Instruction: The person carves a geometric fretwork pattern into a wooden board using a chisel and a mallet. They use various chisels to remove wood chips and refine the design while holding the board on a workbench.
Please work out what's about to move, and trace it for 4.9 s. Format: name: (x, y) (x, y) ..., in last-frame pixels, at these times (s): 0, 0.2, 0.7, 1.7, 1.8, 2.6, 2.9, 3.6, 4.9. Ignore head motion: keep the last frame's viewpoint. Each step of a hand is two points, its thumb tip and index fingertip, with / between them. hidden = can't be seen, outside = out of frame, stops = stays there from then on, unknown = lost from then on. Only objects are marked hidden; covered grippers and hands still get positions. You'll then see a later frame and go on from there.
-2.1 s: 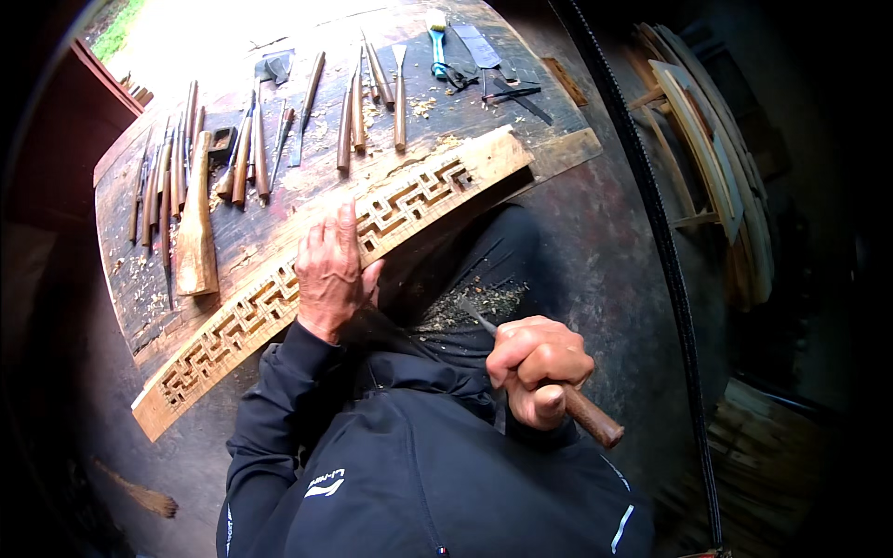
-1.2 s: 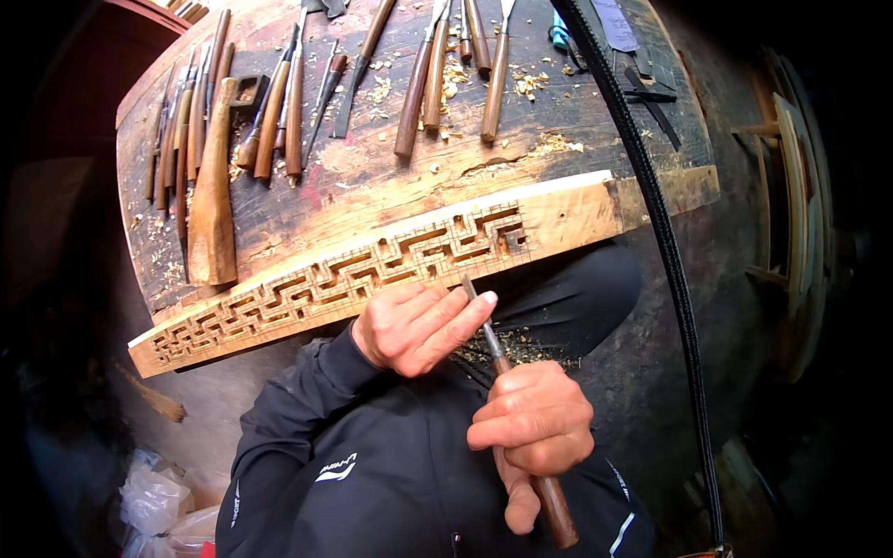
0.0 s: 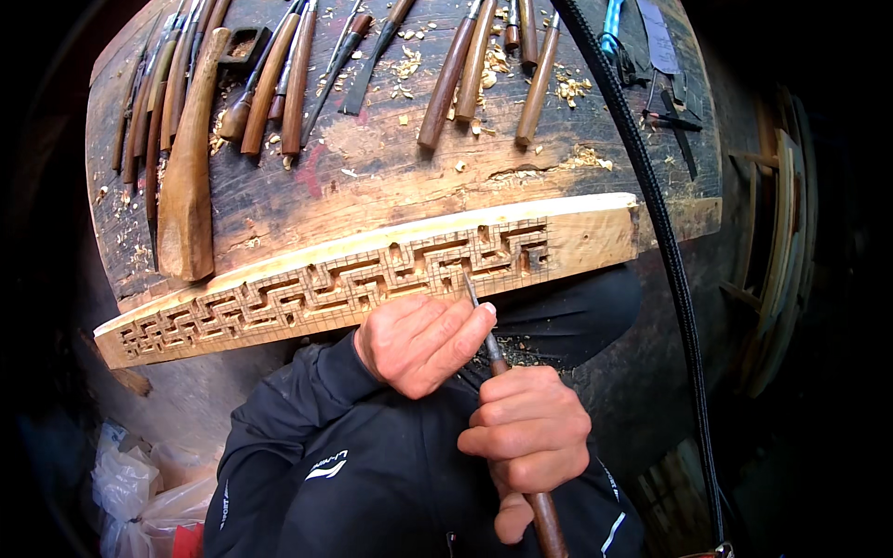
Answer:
carved fretwork wooden board: (317, 286) (317, 286) (317, 286) (317, 286) (317, 286) (317, 286) (317, 286) (317, 286) (336, 257)
flat chisel with dark wooden handle: (513, 407) (499, 408) (526, 421) (512, 415) (511, 415) (511, 413) (515, 418) (571, 451) (625, 99)
left hand: (461, 330)/(485, 303) (459, 329)/(479, 301) (474, 341)/(494, 321) (455, 324)/(484, 298) (461, 324)/(481, 297) (468, 329)/(490, 308) (467, 323)/(495, 304) (461, 321)/(484, 306) (109, 323)/(98, 327)
right hand: (507, 547)/(505, 452) (470, 544)/(485, 451) (525, 547)/(495, 470) (465, 529)/(480, 456) (461, 526)/(477, 457) (468, 526)/(468, 455) (465, 525)/(466, 457) (487, 495)/(513, 440) (620, 94)/(636, 81)

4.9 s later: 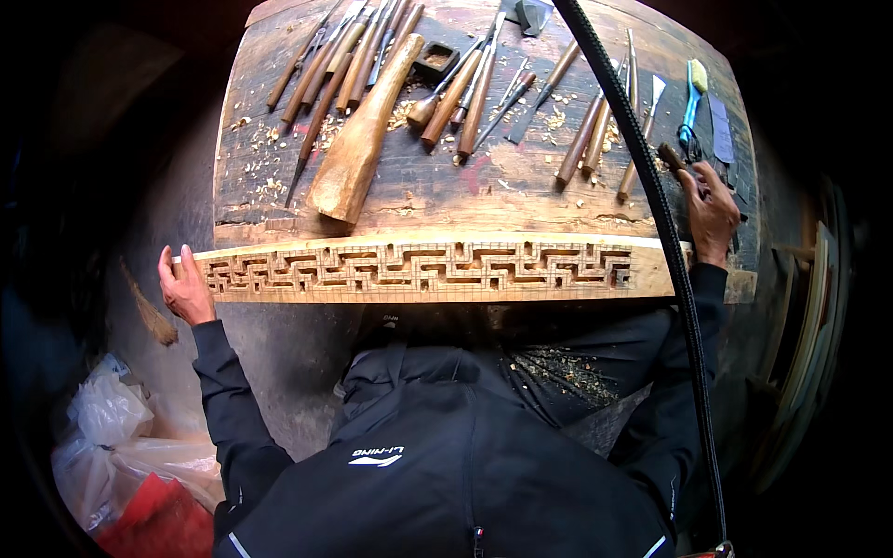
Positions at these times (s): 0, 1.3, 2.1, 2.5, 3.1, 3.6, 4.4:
carved fretwork wooden board: (423, 269) (401, 304) (430, 295) (446, 271) (434, 270) (431, 279) (402, 276)
left hand: (183, 248)/(167, 248) (146, 326)/(166, 328) (142, 293)/(161, 306) (132, 284)/(167, 262) (171, 241)/(179, 260) (346, 282)/(341, 275) (422, 347)/(417, 337)
right hand: (686, 175)/(698, 166) (709, 289)/(720, 284) (721, 298)/(727, 291) (716, 245)/(719, 240) (682, 239)/(689, 240) (480, 304)/(486, 277) (459, 343)/(459, 340)

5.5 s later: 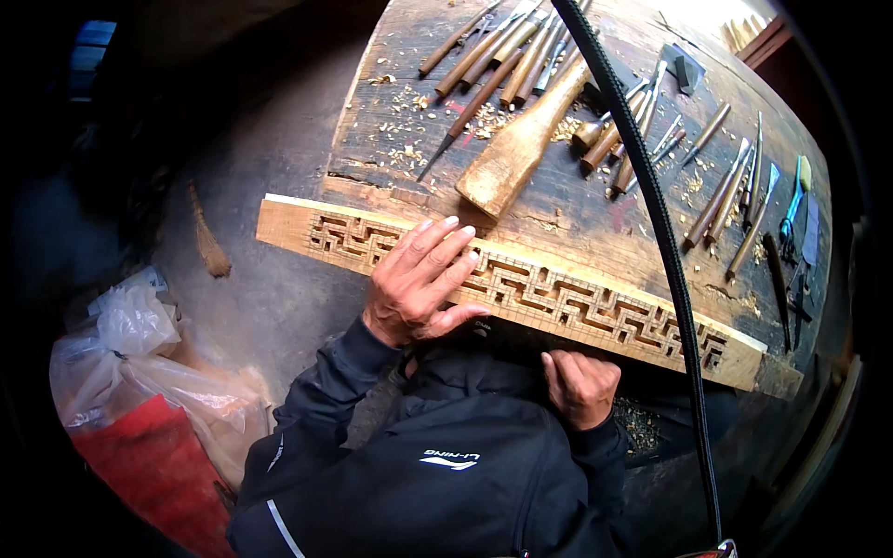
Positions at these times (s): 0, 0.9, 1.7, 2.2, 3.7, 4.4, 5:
carved fretwork wooden board: (530, 289) (530, 289) (587, 311) (656, 327) (658, 326) (646, 322) (643, 325)
left hand: (488, 309)/(472, 254) (366, 226)/(361, 225) (336, 229)/(342, 206) (433, 251)/(422, 221) (487, 268)/(474, 225) (481, 270)/(483, 231) (489, 275)/(487, 237)
right hand: (550, 357)/(556, 362) (551, 355)/(558, 360) (583, 319)/(602, 298) (688, 322)/(698, 314) (773, 292)/(769, 287) (705, 193)/(712, 203) (717, 206)/(724, 202)

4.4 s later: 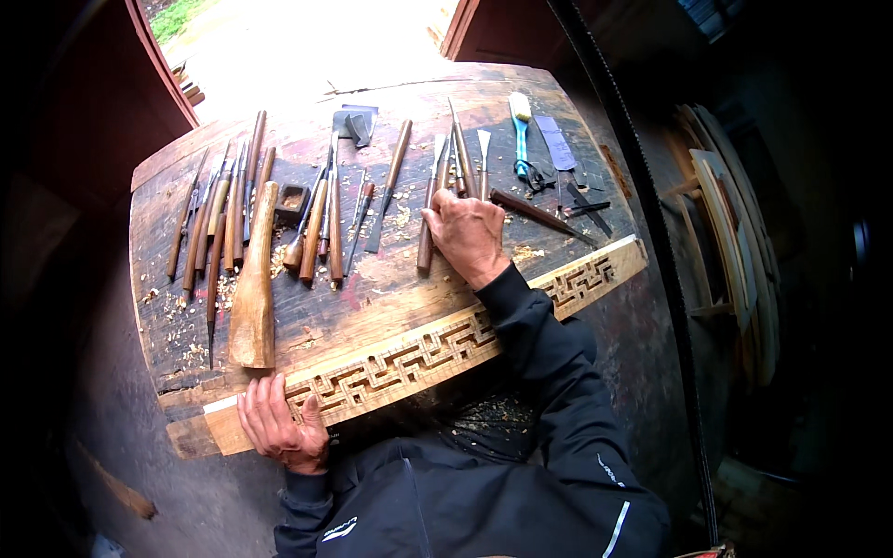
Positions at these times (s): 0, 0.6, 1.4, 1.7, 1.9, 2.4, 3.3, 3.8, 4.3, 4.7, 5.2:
long narrow chisel with brown wooden handle: (212, 283) (212, 283) (212, 283) (212, 283) (212, 283) (212, 283) (212, 283) (214, 278) (214, 288) (244, 297) (373, 297)
left hand: (295, 401)/(274, 374) (304, 400)/(279, 377) (280, 374)/(259, 359) (280, 374)/(259, 360) (283, 375)/(265, 358) (281, 375)/(271, 361) (204, 338)/(196, 333) (220, 330)/(214, 330) (217, 329)/(225, 329) (260, 374)/(269, 370) (289, 379)/(287, 373)
right hand: (427, 208)/(438, 210) (442, 210)/(446, 202) (355, 273)/(332, 252) (366, 260)/(342, 236) (381, 252)/(355, 227) (378, 250)/(365, 235) (448, 271)/(448, 262) (438, 274)/(438, 267) (436, 275)/(435, 268) (376, 313)/(382, 245) (391, 262)/(349, 283)

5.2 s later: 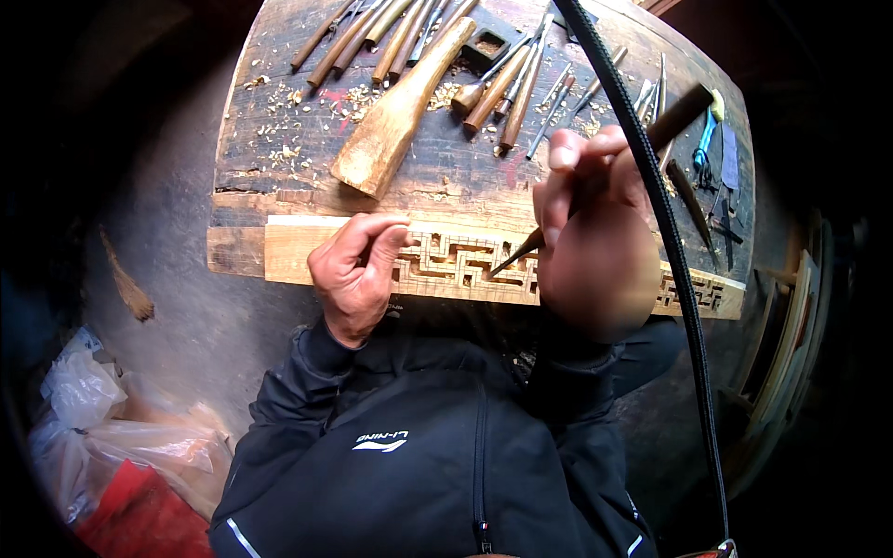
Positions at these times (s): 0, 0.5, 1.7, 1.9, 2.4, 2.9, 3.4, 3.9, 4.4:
long narrow chisel with brown wooden handle: (593, 184) (567, 321) (516, 359) (506, 350) (496, 358) (498, 358) (483, 346) (509, 361) (523, 362)
left hand: (400, 226)/(398, 219) (452, 302)/(442, 267) (478, 330)/(479, 294) (486, 322)/(476, 286) (482, 338)/(483, 303) (483, 331)/(474, 297) (489, 330)/(471, 295) (482, 330)/(474, 293) (484, 334)/(485, 287)
right hand: (645, 162)/(598, 152) (618, 367)/(551, 346) (563, 446)/(496, 391) (545, 395)/(485, 369) (471, 439)/(477, 409) (453, 418)/(474, 406) (418, 365)/(458, 391) (513, 406)/(493, 397) (513, 436)/(506, 388)

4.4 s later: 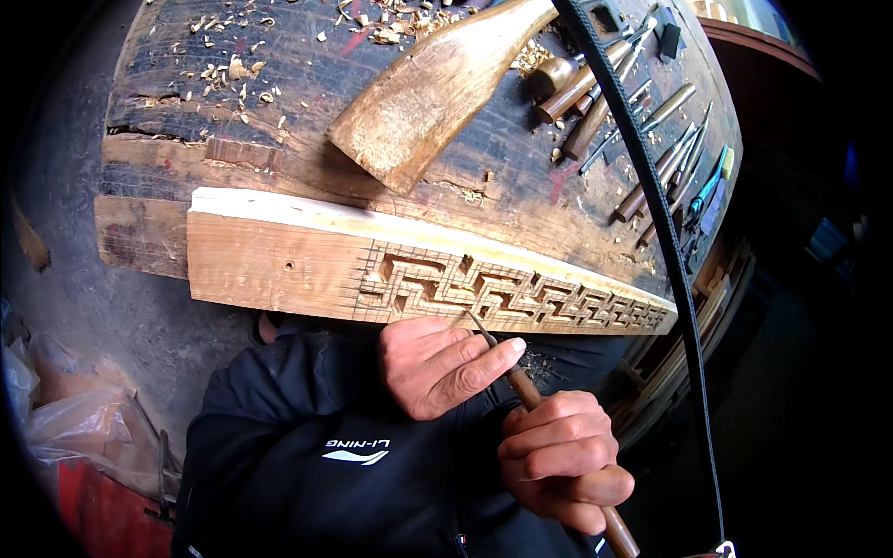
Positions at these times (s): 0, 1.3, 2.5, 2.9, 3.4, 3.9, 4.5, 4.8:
long narrow chisel with brown wooden handle: (544, 418) (532, 418) (533, 412) (535, 415) (519, 423) (550, 408) (546, 412) (552, 407)
left hand: (486, 364)/(521, 339) (494, 362)/(510, 355) (486, 368)/(504, 355) (468, 350)/(492, 338) (457, 350)/(476, 340) (494, 364)/(525, 339) (495, 359)/(510, 326) (501, 360)/(508, 319)
right hand: (590, 533)/(563, 478) (578, 534)/(545, 484) (620, 521)/(554, 473) (601, 517)/(531, 456) (577, 527)/(510, 462) (619, 527)/(552, 466) (593, 548)/(532, 464) (612, 524)/(537, 453)

